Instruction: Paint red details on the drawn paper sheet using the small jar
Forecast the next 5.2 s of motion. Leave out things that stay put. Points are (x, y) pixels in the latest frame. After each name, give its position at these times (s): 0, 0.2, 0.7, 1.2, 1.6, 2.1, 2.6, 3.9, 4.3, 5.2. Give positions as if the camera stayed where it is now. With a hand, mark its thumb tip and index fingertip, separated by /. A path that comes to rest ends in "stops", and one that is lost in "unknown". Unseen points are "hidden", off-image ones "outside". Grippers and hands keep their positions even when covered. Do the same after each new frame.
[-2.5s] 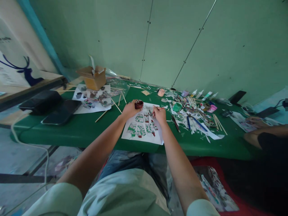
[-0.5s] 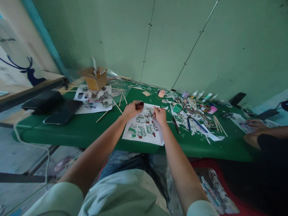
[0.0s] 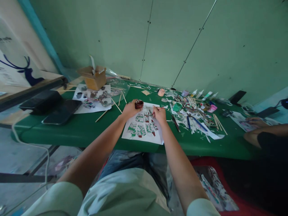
left hand: (142, 109)/(138, 100) (142, 109)/(138, 100) (142, 109)/(138, 101) (142, 113)/(144, 103) (142, 113)/(145, 102) (143, 113)/(145, 103) (143, 112)/(143, 102) (142, 109)/(138, 102) (141, 109)/(138, 101) (140, 109)/(135, 99)
right hand: (153, 105)/(153, 112) (153, 105)/(153, 113) (155, 104)/(154, 111) (160, 102)/(155, 108) (159, 102)/(155, 109) (156, 103)/(153, 108) (160, 102)/(157, 108) (153, 106)/(154, 112) (153, 106)/(154, 112) (156, 103)/(153, 110)

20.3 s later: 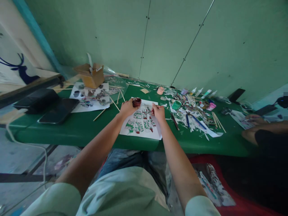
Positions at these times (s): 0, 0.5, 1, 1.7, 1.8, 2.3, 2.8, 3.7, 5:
left hand: (139, 107)/(134, 100) (140, 110)/(142, 101) (140, 111)/(142, 101) (141, 111)/(142, 101) (141, 111)/(142, 101) (140, 109)/(137, 101) stops
right hand: (153, 103)/(152, 110) (158, 100)/(154, 105) (157, 100)/(154, 106) (156, 101)/(156, 103) (157, 101)/(157, 103) (153, 103)/(154, 109) stops

